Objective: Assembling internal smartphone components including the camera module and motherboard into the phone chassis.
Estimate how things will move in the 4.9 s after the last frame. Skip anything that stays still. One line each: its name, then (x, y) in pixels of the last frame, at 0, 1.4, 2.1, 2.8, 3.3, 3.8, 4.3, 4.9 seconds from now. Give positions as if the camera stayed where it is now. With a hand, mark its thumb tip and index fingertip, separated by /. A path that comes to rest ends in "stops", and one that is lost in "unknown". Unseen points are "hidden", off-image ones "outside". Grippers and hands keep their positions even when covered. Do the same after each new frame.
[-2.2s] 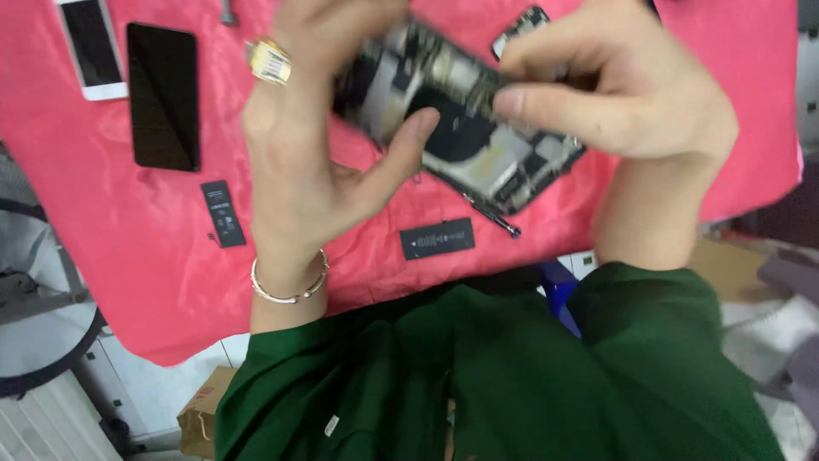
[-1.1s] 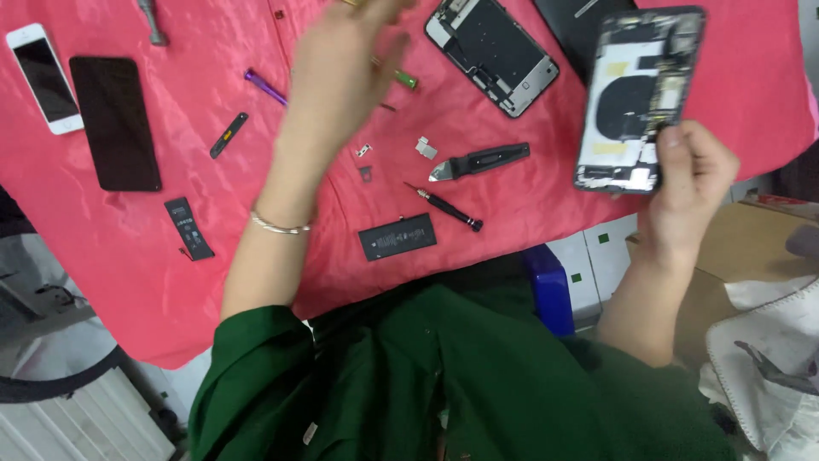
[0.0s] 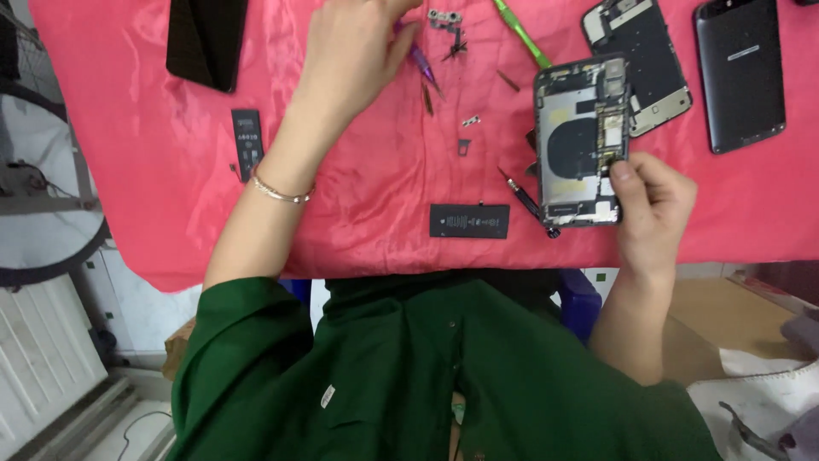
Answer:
open phone chassis: (582, 142) (555, 173) (512, 198) (505, 212) (505, 221) (498, 217) (496, 228) (494, 232)
camera module with flex cables: (448, 26) (465, 141) (429, 162) (448, 150) (445, 169) (448, 192) (460, 193) (463, 183)
left hand: (406, 24)/(405, 18) (446, 128)/(446, 115) (412, 169)/(415, 159) (407, 170)/(406, 170) (413, 186)/(412, 179) (415, 206)/(408, 194) (427, 203)/(419, 192) (429, 198)/(422, 187)
right hand: (620, 164)/(629, 202) (606, 207)/(600, 230) (560, 207)/(559, 238) (551, 214)/(524, 207) (546, 221)/(515, 214) (550, 236)/(535, 253) (544, 248)/(531, 256) (541, 256)/(532, 261)

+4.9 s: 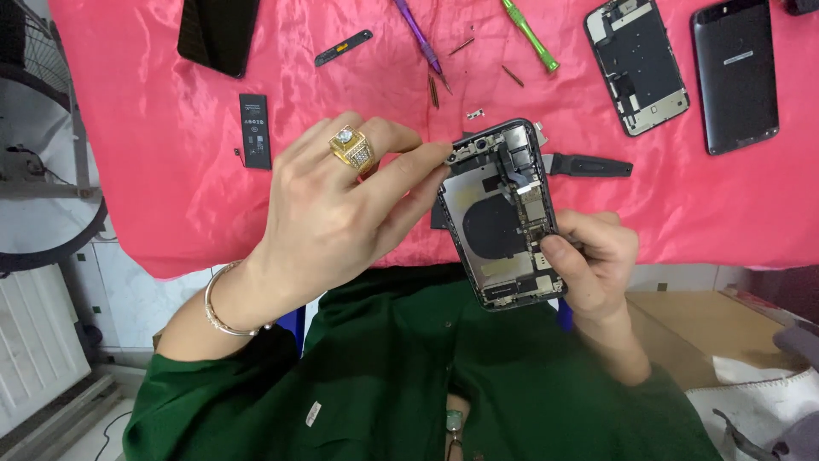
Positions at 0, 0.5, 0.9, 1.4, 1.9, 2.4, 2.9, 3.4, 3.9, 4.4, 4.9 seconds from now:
open phone chassis: (500, 215) (503, 219) (504, 220) (500, 224) (502, 227) (480, 218) (441, 226) (431, 235) (414, 234) (391, 258) (380, 266)
camera module with flex cables: (477, 150) (478, 153) (475, 154) (483, 158) (481, 163) (467, 161) (412, 170) (397, 181) (394, 174) (402, 199) (406, 202)
left hand: (444, 163)/(438, 150) (444, 166)/(438, 154) (447, 166)/(441, 154) (451, 164)/(446, 152) (445, 190)/(452, 135) (436, 173)/(457, 138) (418, 176)/(426, 143) (405, 192)/(387, 170) (325, 203)/(410, 146) (330, 239)/(422, 171) (310, 260)/(422, 171)
right hand: (547, 237)/(536, 245) (550, 240)/(532, 241) (552, 237)/(531, 235) (547, 249)/(541, 256) (554, 246)/(542, 252) (528, 241)/(528, 252) (487, 248)/(486, 253) (480, 259)/(482, 265) (473, 255)/(485, 262) (414, 219)/(419, 210) (410, 209)/(409, 205)

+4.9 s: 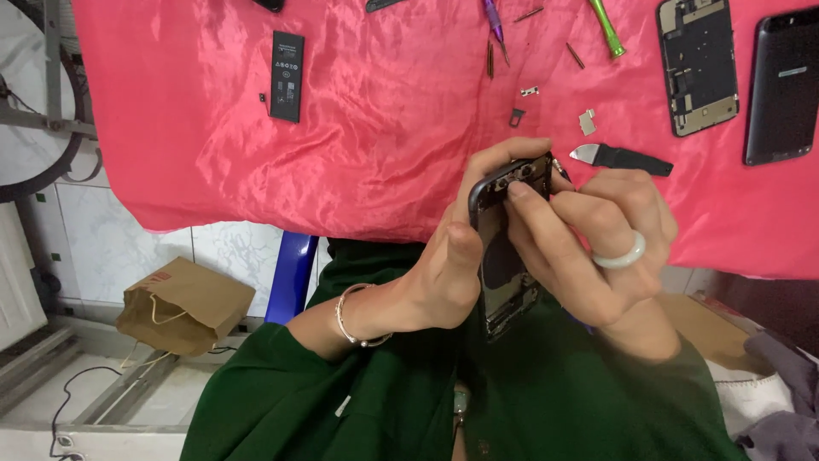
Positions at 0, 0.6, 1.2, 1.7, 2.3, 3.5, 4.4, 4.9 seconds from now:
open phone chassis: (503, 247) (521, 256) (527, 260) (529, 260) (537, 261) (527, 257) (532, 256) (537, 255)
camera module with flex cables: (514, 179) (520, 191) (522, 204) stops
left hand: (455, 234)/(539, 148) (477, 236)/(554, 157) (483, 252)/(548, 167) (489, 250)/(552, 173) (501, 256)/(551, 169) (483, 247)/(546, 172) (490, 229)/(551, 173) (488, 234)/(553, 178)
right hand: (517, 188)/(520, 183) (521, 200)/(527, 194) (526, 215)/(530, 208) (519, 215)/(527, 203) (541, 220)/(537, 201) (530, 220)/(534, 203) (521, 202)/(545, 182) (543, 231)/(545, 208)

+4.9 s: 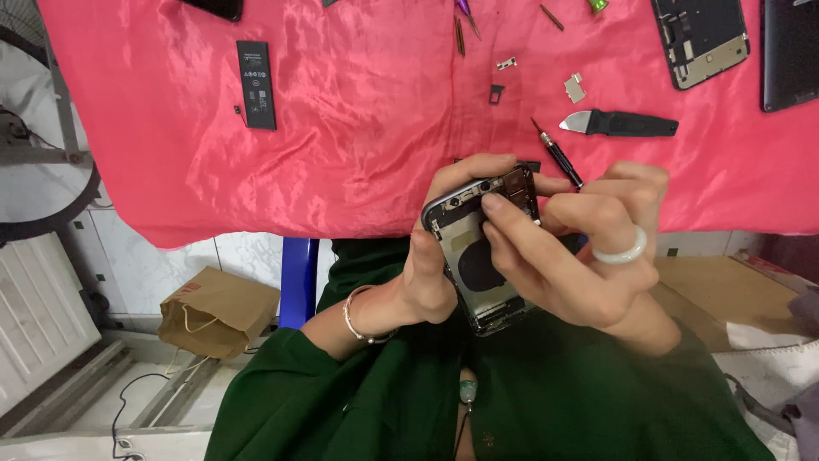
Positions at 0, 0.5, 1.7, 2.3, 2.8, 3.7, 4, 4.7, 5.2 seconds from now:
open phone chassis: (484, 250) (487, 245) (511, 423) (505, 439) (506, 437) (490, 392) (496, 410) (505, 409) (499, 404)
camera module with flex cables: (471, 196) (469, 163) (509, 343) (501, 357) (498, 364) (490, 334) (491, 357) (496, 370) (498, 352)
left hand: (421, 235)/(501, 163) (403, 186)/(509, 131) (531, 406)/(552, 311) (523, 427)/(547, 335) (524, 434)/(547, 352) (468, 413)/(526, 324) (474, 440)/(534, 344) (489, 444)/(536, 353) (479, 446)/(540, 338)
right hand: (492, 223)/(494, 197) (601, 205)/(597, 179) (560, 370)/(577, 359) (556, 386)/(606, 338) (551, 398)/(565, 282) (529, 351)/(526, 320) (540, 376)/(526, 343) (540, 378)/(537, 357) (542, 366)/(534, 338)

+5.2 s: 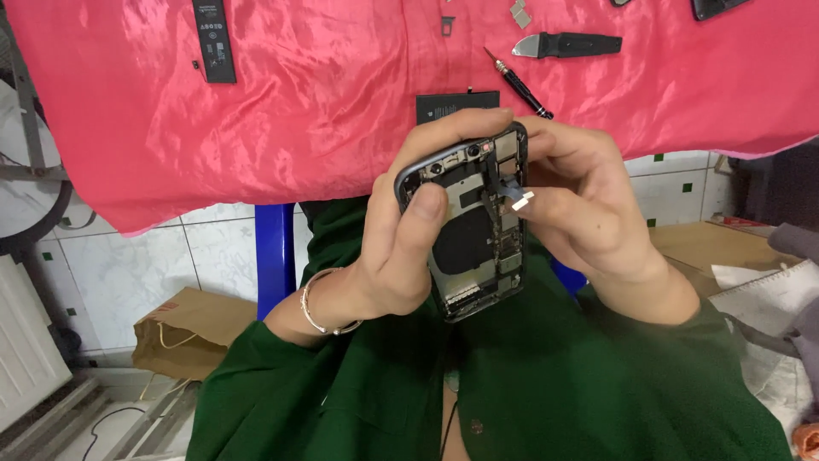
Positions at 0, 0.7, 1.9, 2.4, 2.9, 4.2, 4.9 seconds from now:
open phone chassis: (467, 223) (469, 230) (494, 206) (508, 212) (482, 210) (498, 185) (502, 182)
camera module with flex cables: (458, 161) (459, 172) (466, 129) (486, 140) (450, 125) (485, 98) (489, 100)
left hand: (435, 191)/(495, 115) (443, 202)/(497, 128) (452, 228)/(416, 185) (517, 230)/(509, 215) (486, 239)/(497, 225) (428, 245)/(426, 227) (517, 204)/(508, 179)
right hand: (512, 200)/(499, 174) (502, 205)/(498, 186) (538, 251)/(561, 204) (543, 255)/(572, 216) (541, 245)/(553, 188) (549, 234)/(574, 179) (531, 221)/(562, 177)

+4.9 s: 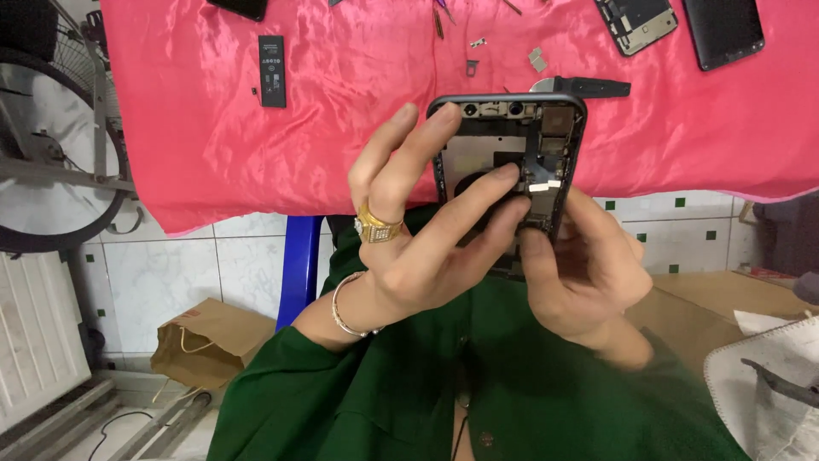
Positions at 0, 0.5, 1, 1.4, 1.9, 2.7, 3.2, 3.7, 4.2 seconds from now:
open phone chassis: (505, 182) (504, 179) (502, 179) (503, 174) (504, 173) (499, 179) (499, 179) (489, 184) (472, 190)
camera module with flex cables: (496, 113) (495, 108) (492, 106) (496, 105) (498, 103) (492, 115) (491, 119) (482, 119) (463, 119)
left hand: (514, 192)/(507, 169) (507, 191)/(504, 174) (510, 186)/(508, 172) (509, 177)/(503, 171) (507, 180)/(503, 167) (507, 193)/(448, 81) (513, 199)/(476, 99) (501, 198)/(494, 139) (487, 193)/(487, 157)
right hand: (534, 225)/(561, 185) (527, 223)/(557, 184) (527, 223)/(558, 184) (523, 218)/(553, 186) (519, 219)/(551, 185) (518, 225)/(553, 194) (521, 224)/(552, 196) (517, 227)/(548, 194) (506, 225)/(537, 189)

